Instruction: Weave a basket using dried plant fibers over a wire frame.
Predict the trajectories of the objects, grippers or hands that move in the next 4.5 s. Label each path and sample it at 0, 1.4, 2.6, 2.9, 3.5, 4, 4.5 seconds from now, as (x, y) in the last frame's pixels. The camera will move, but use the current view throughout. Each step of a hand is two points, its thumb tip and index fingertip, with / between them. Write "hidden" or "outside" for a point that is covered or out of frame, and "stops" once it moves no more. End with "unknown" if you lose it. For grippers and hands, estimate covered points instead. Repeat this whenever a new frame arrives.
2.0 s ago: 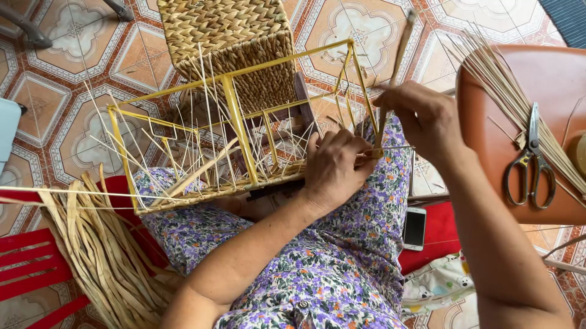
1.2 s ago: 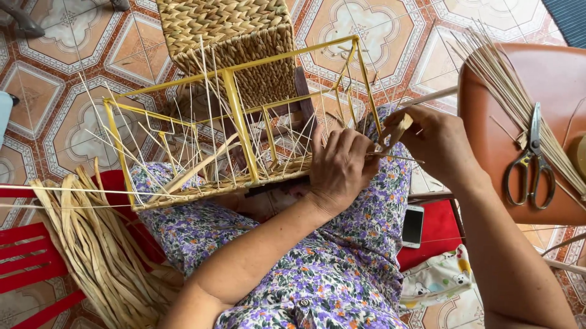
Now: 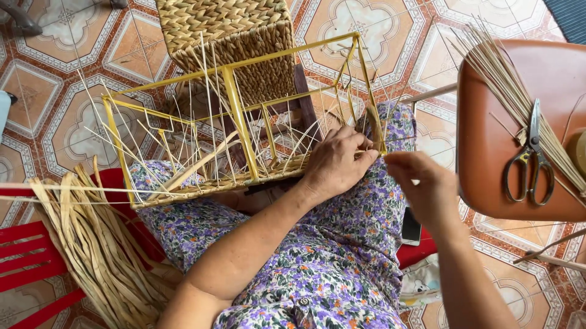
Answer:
long dried fiber strand: (374, 133) (367, 131) (440, 146) (450, 156) (446, 162) (374, 86) (384, 119)
left hand: (375, 154)/(365, 151) (371, 148)/(360, 151) (373, 149)/(359, 154) (376, 155)/(370, 152) (378, 158)/(371, 151) (375, 158)/(373, 142) (377, 163)/(377, 149)
right hand: (390, 168)/(389, 159) (373, 162)/(377, 159) (410, 158)/(407, 154) (433, 162)/(428, 157) (391, 163)/(386, 148) (374, 135)/(376, 127) (393, 139)/(390, 120)

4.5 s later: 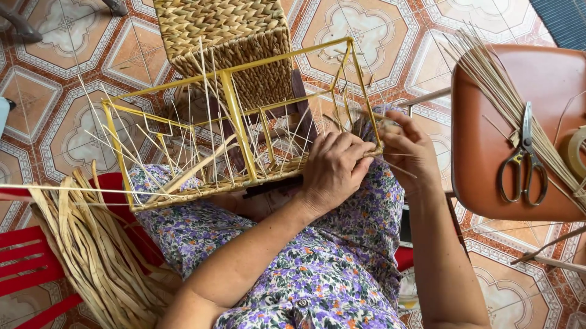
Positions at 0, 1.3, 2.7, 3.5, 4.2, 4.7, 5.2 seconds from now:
yellow wire basket frame with woven base: (243, 133) (229, 150) (249, 112) (241, 115) (236, 117) (213, 130) (205, 120)
long dried fiber strand: (377, 119) (404, 109) stops
left hand: (371, 160)/(370, 147) (228, 216)/(218, 206) (260, 117)/(242, 111) (278, 116)/(265, 107) (272, 119)/(260, 102) (155, 155)/(129, 152) (105, 161)/(73, 148)
right hand: (386, 139)/(383, 120) (331, 181)/(332, 152) (318, 100)/(329, 83) (332, 87)/(334, 58) (352, 97)/(348, 65) (269, 136)/(257, 129) (145, 162)/(128, 132)

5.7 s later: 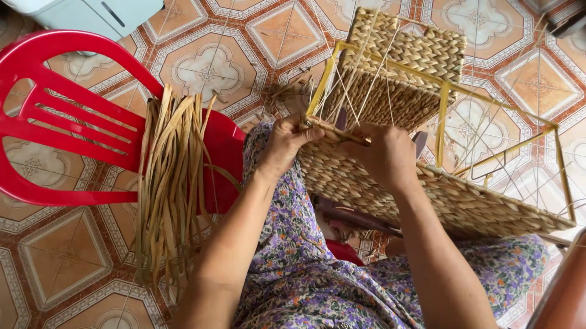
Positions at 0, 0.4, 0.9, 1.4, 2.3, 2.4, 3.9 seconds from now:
yellow wire basket frame with woven base: (432, 160) (436, 159) (436, 159) (429, 187) (424, 193) (417, 194) (465, 178)
left hand: (321, 135)/(321, 130) (328, 137)/(329, 129) (300, 123)/(314, 122) (298, 168)/(310, 178) (286, 186)/(286, 177) (286, 182)/(289, 170) (315, 174)/(320, 162)
right hand: (341, 146)/(350, 138) (345, 148)/(363, 141) outside (550, 264)/(542, 250) (548, 275)/(543, 259) (538, 266)/(533, 253) (543, 307)/(562, 316)

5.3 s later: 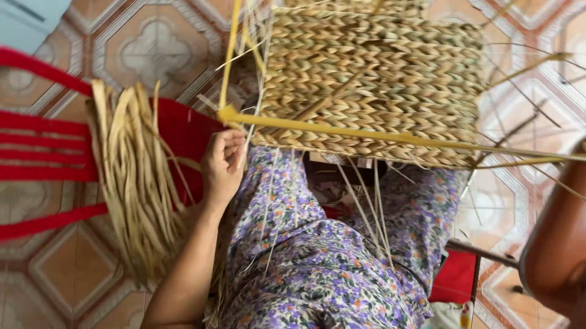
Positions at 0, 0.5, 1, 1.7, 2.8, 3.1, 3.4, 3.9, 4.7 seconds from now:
yellow wire basket frame with woven base: (368, 87) (358, 83) (357, 85) (373, 80) (379, 81) (377, 83) (377, 84) stops
metal scissors: hidden hidden (296, 219) (282, 164) (304, 169) (299, 168) (302, 177) (305, 168) (293, 158)
pair of dried fiber ends: (325, 101) (325, 101) (330, 92) (339, 90) (332, 94) (333, 105) (309, 68) (323, 93) (314, 82)
left hand: (243, 144)/(240, 137) (213, 115)/(218, 110) (271, 109)/(279, 106) (276, 121)/(277, 116) (289, 128)/(290, 121) (286, 130)/(287, 121) (284, 106)/(281, 100) (285, 121)/(281, 116) (287, 112)/(285, 104)

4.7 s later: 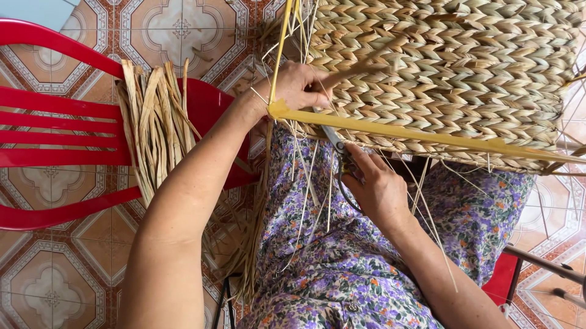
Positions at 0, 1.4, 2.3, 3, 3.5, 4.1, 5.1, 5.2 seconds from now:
yellow wire basket frame with woven base: (434, 80) (440, 82) (440, 79) (443, 83) (446, 83) stops
metal scissors: (342, 155) (367, 153) (358, 148) (387, 166) (389, 164) (384, 158) (531, 292) (518, 265)
pair of dried fiber ends: (359, 69) (382, 92) (386, 93) (378, 118) (383, 118) (384, 118) (237, 143) (237, 151)
left hand: (328, 102)/(326, 92) (335, 99)/(332, 99) (332, 101)/(329, 97) (361, 111)/(352, 105) (358, 118)/(353, 110) (363, 116)/(354, 107) (239, 170)/(224, 159) (250, 182)/(243, 173)
right hand: (344, 180)/(352, 145) (370, 184)/(375, 149) (358, 177)/(368, 141) (388, 198)/(397, 163) (389, 199)/(399, 163) (384, 192)/(393, 158) (527, 301)/(531, 262) (516, 281)/(520, 243)

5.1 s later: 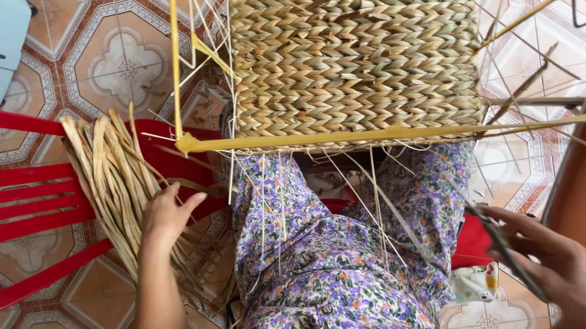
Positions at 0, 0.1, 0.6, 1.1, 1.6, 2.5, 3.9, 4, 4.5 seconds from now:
metal scissors: (499, 242) (479, 219) (412, 191) (435, 178) (399, 164) (391, 162) (384, 152) (385, 153) (423, 149)
left hand: (200, 195)/(184, 187) (207, 204)/(201, 197) (324, 119)/(341, 101) (354, 129)/(353, 123) (353, 126)/(351, 122) (353, 115)/(348, 113) (353, 117)/(350, 114) (353, 117)/(350, 114) (359, 92)/(359, 91)
right hand: (497, 252)/(494, 213) (479, 235)/(477, 198) (418, 211)/(412, 177) (440, 203)/(434, 166) (406, 191)/(403, 152) (399, 187)/(397, 151) (397, 188)/(397, 149) (398, 188)/(399, 147) (417, 183)/(430, 146)

